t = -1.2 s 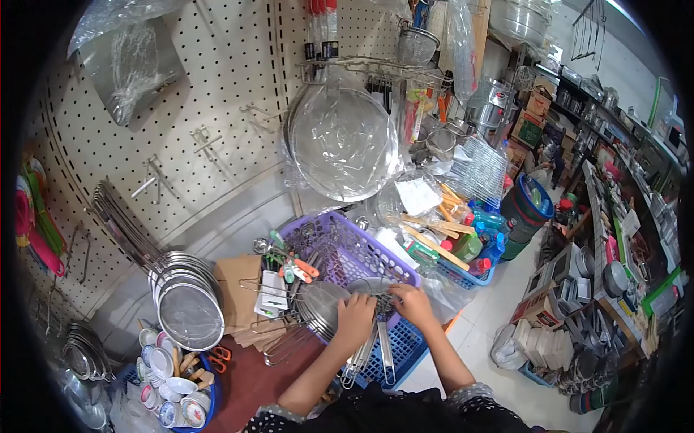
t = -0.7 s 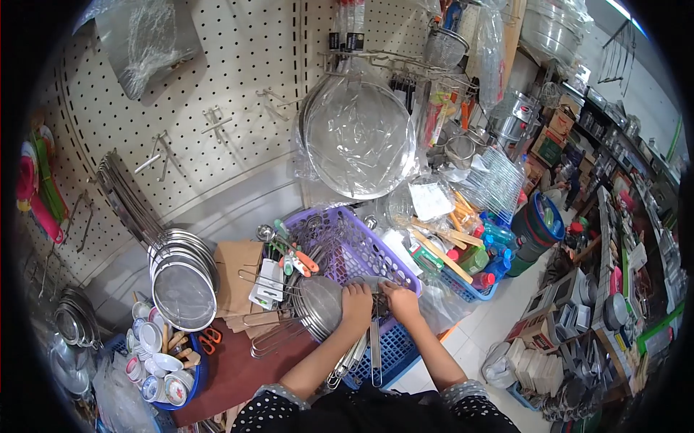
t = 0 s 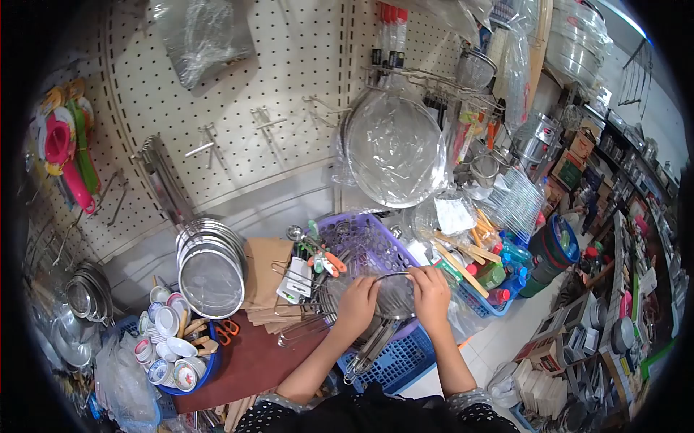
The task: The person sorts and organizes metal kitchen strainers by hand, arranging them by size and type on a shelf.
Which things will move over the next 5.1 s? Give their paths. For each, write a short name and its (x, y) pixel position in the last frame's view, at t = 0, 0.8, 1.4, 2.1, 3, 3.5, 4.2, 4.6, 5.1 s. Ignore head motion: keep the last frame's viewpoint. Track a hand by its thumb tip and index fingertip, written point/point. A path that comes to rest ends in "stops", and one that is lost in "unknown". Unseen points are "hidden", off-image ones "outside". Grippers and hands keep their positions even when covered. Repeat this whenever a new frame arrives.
steel mesh strainer with long flat handle: (394, 297) (234, 343) (207, 312) (211, 285) (207, 273) (211, 282) stops
left hand: (378, 285)/(375, 279) (193, 333)/(196, 328) (173, 298)/(176, 295) (186, 275)/(183, 277) (182, 266)/(178, 269) (185, 297)/(173, 288) (385, 326)/(395, 317) stops
right hand: (413, 277)/(410, 270) (231, 304)/(222, 291) (207, 279)/(199, 269) (217, 257)/(210, 247) (214, 250)/(210, 239) (210, 325)/(199, 301) (408, 334)/(405, 325) (406, 324)/(396, 316) (400, 317)/(393, 313)

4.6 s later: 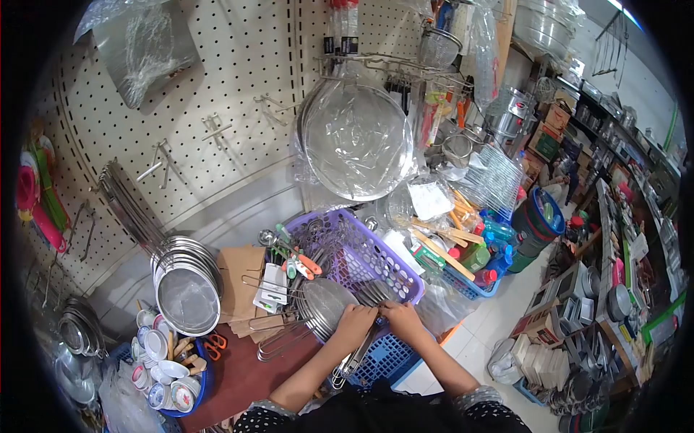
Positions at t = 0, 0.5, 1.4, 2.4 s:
left hand: (369, 321)/(375, 314) (368, 323)/(374, 318) (368, 326)/(374, 316) (339, 344)/(341, 334)
right hand: (391, 320)/(379, 312) (383, 313)/(376, 310) (326, 273)/(329, 271) (388, 225)/(388, 223)

